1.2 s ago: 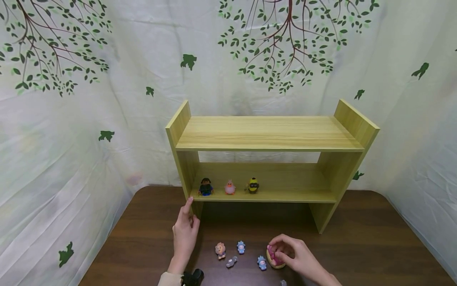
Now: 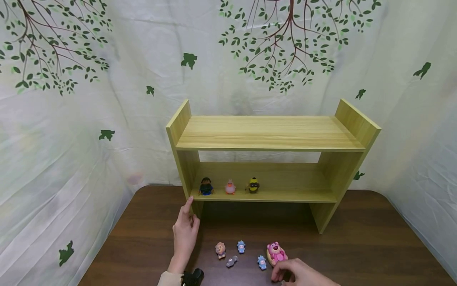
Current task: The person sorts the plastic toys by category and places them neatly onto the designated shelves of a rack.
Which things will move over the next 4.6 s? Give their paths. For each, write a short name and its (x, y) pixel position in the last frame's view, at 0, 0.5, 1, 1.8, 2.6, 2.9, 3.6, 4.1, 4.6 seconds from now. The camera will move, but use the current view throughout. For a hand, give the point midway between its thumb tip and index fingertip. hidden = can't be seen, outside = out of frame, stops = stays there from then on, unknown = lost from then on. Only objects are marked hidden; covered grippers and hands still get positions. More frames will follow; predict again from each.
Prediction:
small grey figurine: (283, 284) (279, 284) (275, 285) (270, 261) (269, 246) (273, 244) (272, 231) (274, 228) (279, 217)
right hand: (270, 282) (267, 285) outside (260, 261) (261, 245) (262, 240) (262, 231) (264, 228) (270, 215)

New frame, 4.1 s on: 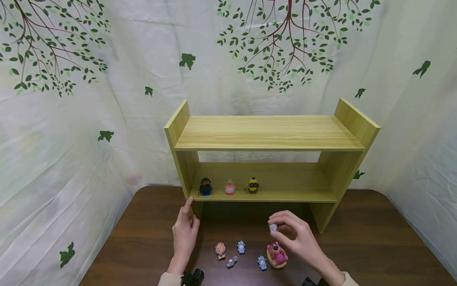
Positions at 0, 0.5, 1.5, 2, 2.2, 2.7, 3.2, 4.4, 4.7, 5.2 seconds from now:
small grey figurine: (273, 228) (279, 217) (278, 203) (277, 193) (277, 190) stops
right hand: (264, 228) (269, 216) (271, 202) (270, 193) (269, 190) (269, 187) stops

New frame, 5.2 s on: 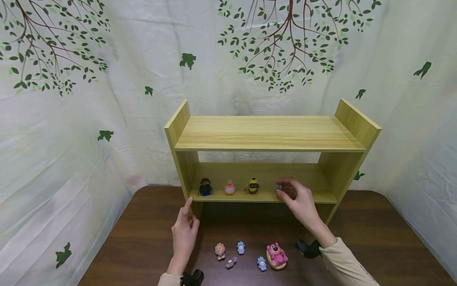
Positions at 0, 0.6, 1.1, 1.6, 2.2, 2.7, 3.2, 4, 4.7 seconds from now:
right hand: (270, 187) (278, 187) (283, 192) (284, 199) (279, 213) (275, 225) (270, 237) (266, 254) (266, 255)

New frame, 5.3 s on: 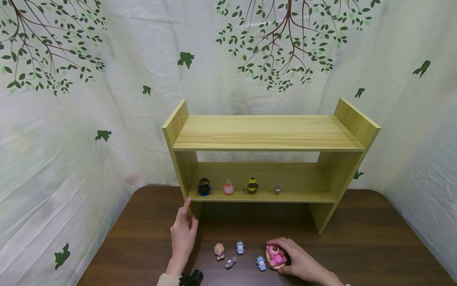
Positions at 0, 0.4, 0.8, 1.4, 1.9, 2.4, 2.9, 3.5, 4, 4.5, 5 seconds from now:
pink bear toy on a yellow base: (276, 256) (276, 254) (278, 249) (280, 243) (283, 235) (288, 228) (293, 219) (301, 209) (305, 199) (307, 193) (306, 189)
right hand: (265, 256) (266, 255) (267, 249) (268, 242) (273, 234) (277, 227) (283, 219) (290, 209) (296, 198) (298, 192) (297, 187)

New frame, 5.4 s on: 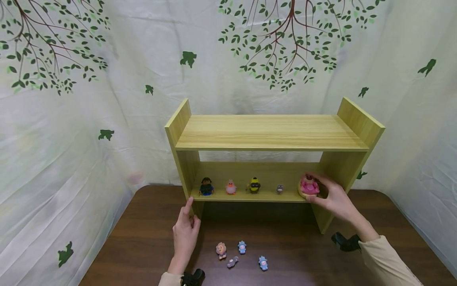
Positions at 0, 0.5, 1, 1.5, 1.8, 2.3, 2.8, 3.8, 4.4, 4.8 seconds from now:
right hand: (299, 185) (299, 183) (299, 183) (299, 181) (301, 180) (299, 185) (291, 198) (270, 226) (262, 242) (258, 250)

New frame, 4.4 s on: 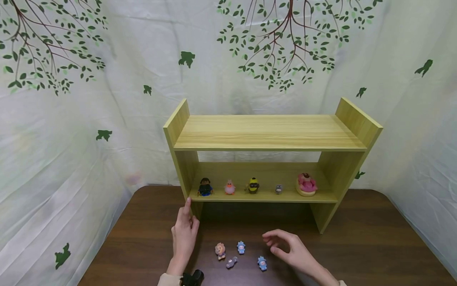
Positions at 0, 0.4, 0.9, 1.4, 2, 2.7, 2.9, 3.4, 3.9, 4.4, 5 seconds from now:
small light blue figurine: (261, 263) (261, 263) (261, 263) (261, 263) (261, 264) (263, 252) (263, 247) (264, 238) (264, 229) (264, 222) (264, 213)
right hand: (261, 242) (257, 250) (252, 257) (252, 262) (253, 265) (253, 251) (253, 245) (254, 238) (255, 229) (254, 221) (255, 212)

